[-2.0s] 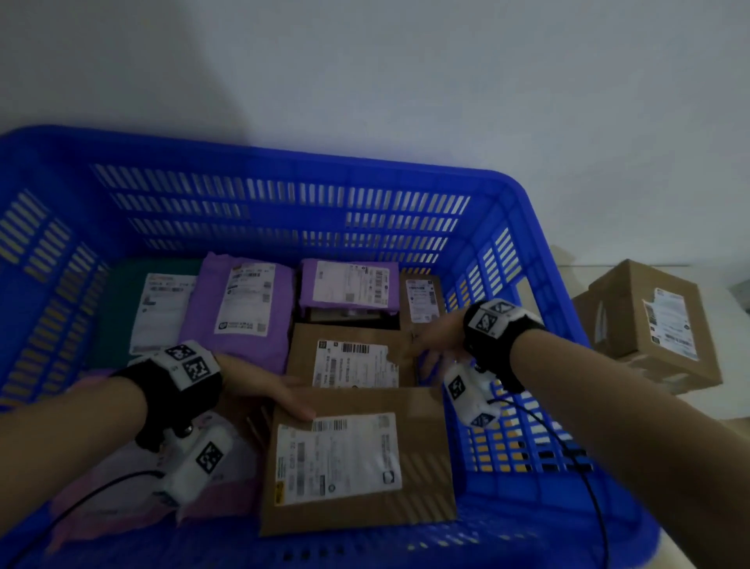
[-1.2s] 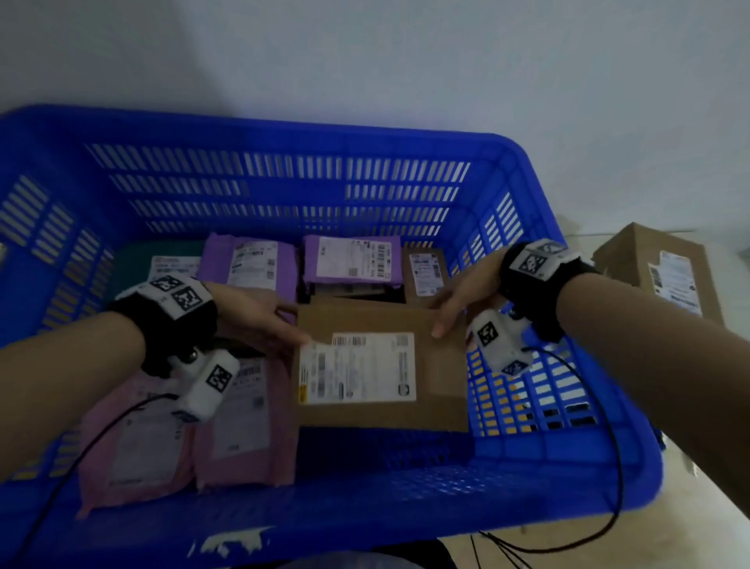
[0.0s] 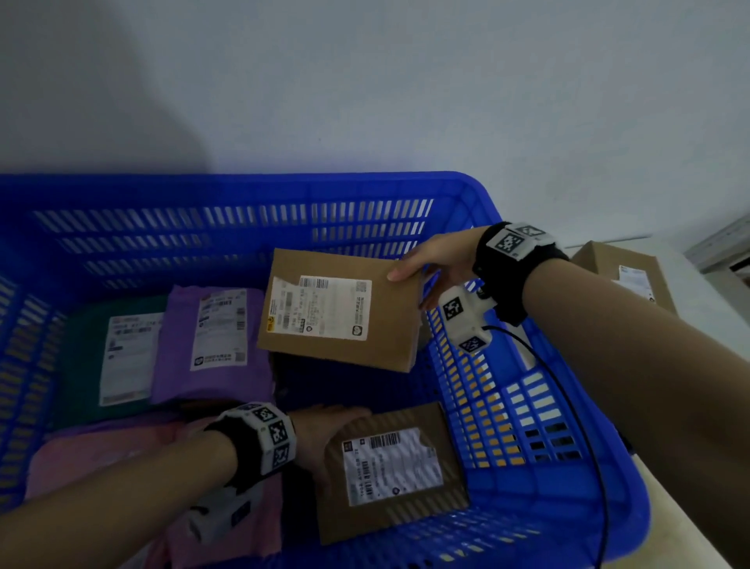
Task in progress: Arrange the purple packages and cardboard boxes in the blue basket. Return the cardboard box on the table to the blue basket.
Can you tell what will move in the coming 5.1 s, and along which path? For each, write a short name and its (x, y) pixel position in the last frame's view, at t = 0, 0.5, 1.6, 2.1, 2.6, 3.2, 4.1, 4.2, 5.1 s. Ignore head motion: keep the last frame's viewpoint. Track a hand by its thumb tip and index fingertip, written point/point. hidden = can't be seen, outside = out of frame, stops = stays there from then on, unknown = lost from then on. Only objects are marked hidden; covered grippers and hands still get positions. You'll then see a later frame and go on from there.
flat cardboard box with yellow-marked label: (342, 309) (351, 362) (347, 368) (341, 372) (338, 375) (335, 387) stops
flat cardboard box with wrinkled white label: (390, 469) (395, 455) stops
tall cardboard box with tape scraps: (627, 275) (627, 275) (627, 275) (627, 275) (627, 275) (627, 275) (641, 306) (626, 305) (710, 231)
left hand: (334, 492)/(371, 409) (282, 378)/(259, 383) (308, 363)/(311, 349) (292, 372)/(281, 353) (295, 331)/(290, 335) (442, 196)/(430, 174) (647, 286)/(626, 274) (656, 292)/(599, 277) (705, 225)/(667, 219)
right hand: (390, 285)/(391, 281) (396, 323)/(385, 314) (388, 333)/(389, 328) unknown

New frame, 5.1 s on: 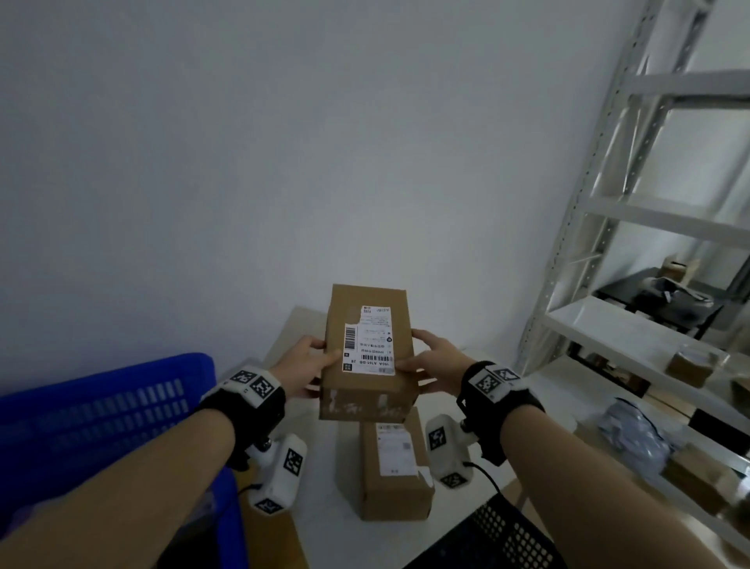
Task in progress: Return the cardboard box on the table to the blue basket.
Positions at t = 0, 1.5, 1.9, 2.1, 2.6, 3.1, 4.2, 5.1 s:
tall cardboard box with tape scraps: (368, 350) (147, 502) (165, 485) (168, 487) (137, 508) hidden hidden (155, 487)
tall cardboard box with white label: (395, 466) (395, 466) (395, 466) (395, 466) (395, 466) (395, 466) (400, 441) (379, 349)
left hand: (341, 350)/(331, 349) (84, 547)/(95, 487) (108, 531)/(125, 476) (105, 531)/(126, 474) (80, 435)/(93, 409) (267, 352)/(269, 329) (380, 460)/(361, 445) (349, 371)/(336, 349)
right hand: (400, 368)/(400, 335) (78, 548)/(147, 470) (109, 519)/(162, 451) (123, 521)/(164, 456) (103, 455)/(123, 445) (301, 356)/(313, 329) (416, 458)/(420, 435) (400, 378)/(408, 328)

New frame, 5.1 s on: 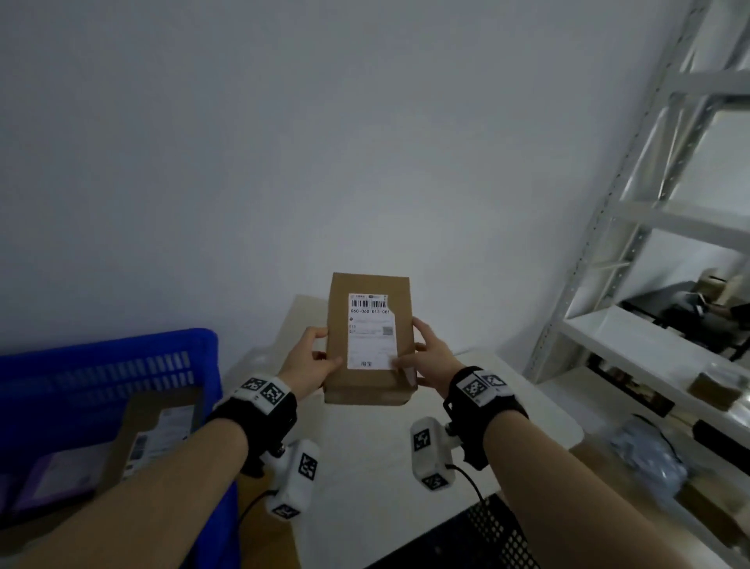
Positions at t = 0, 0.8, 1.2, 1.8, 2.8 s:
tall cardboard box with white label: (369, 337) outside outside (21, 479) (16, 487)
left hand: (342, 357)/(332, 335) outside outside outside outside
right hand: (391, 368)/(405, 320) (40, 439)/(90, 360) outside/(52, 413) (52, 506)/(72, 459) (61, 465)/(83, 430)

